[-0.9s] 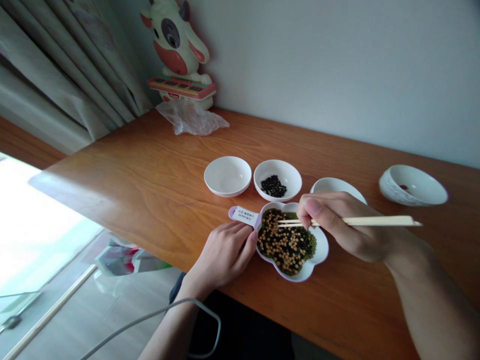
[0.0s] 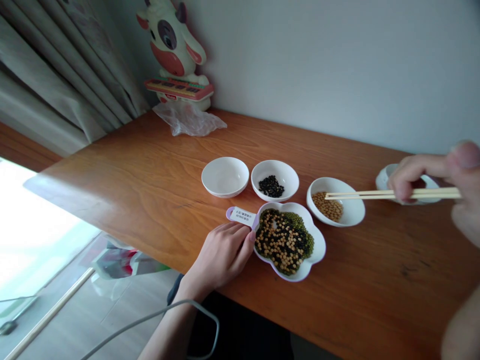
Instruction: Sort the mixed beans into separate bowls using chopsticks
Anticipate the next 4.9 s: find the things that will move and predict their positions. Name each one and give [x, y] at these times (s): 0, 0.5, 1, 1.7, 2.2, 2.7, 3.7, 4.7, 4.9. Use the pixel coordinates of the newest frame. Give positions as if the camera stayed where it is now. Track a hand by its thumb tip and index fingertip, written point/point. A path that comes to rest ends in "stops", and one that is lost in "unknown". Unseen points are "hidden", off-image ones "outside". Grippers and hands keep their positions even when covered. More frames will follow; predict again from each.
pair of wooden chopsticks: [416, 194] [396, 206] [346, 222] [346, 220] [344, 220] [344, 221] [344, 221] [432, 191] [432, 210]
right hand: [450, 153]/[403, 196] [415, 171]/[376, 209] [301, 208]/[309, 230] [301, 205]/[310, 229] [300, 206]/[308, 229] [300, 207]/[309, 229] [300, 207]/[309, 229] [440, 154]/[397, 196] [371, 181]/[354, 220]

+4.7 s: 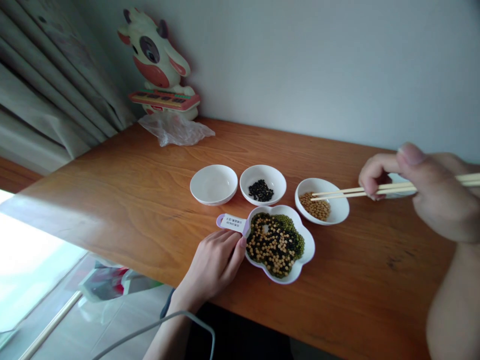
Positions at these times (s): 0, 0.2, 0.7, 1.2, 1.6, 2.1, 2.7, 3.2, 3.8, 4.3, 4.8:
pair of wooden chopsticks: [397, 187] [395, 205] [323, 226] [326, 224] [321, 223] [391, 199] [357, 210] [337, 212] [361, 208] [338, 212] [347, 210]
right hand: [399, 154]/[371, 193] [342, 182]/[334, 218] [282, 218]/[296, 238] [285, 215]/[298, 235] [281, 216]/[294, 234] [354, 177]/[346, 208] [309, 198]/[320, 221] [299, 202]/[312, 223] [308, 196]/[322, 219] [298, 203]/[312, 223] [304, 199]/[316, 222]

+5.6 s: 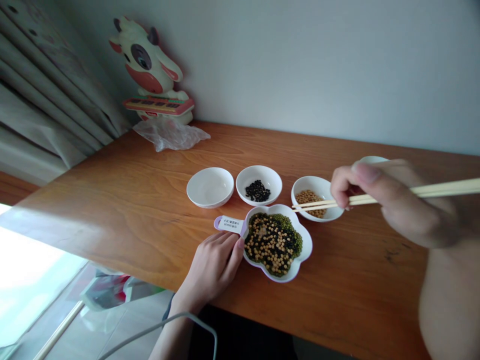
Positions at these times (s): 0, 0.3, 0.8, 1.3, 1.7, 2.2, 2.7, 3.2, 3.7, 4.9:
pair of wooden chopsticks: [389, 196] [330, 220] [317, 223] [315, 224] [324, 220] [315, 226] [356, 210] [329, 220] [315, 228] [309, 224]
right hand: [355, 169]/[346, 205] [287, 213]/[302, 232] [277, 218]/[293, 233] [276, 221]/[291, 234] [283, 215]/[296, 232] [275, 222]/[291, 235] [305, 196]/[313, 225] [286, 212]/[299, 233] [273, 221]/[291, 237] [272, 215]/[284, 235]

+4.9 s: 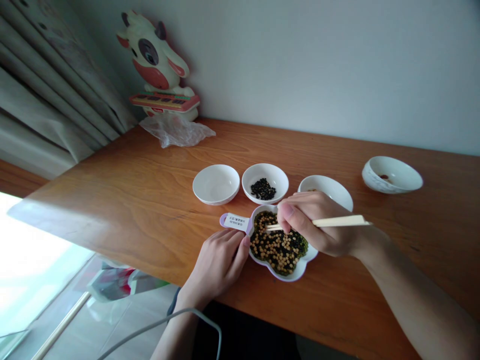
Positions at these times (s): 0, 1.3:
pair of wooden chopsticks: [319, 223] [424, 182]
right hand: [281, 213]/[292, 233] [474, 129]/[405, 187]

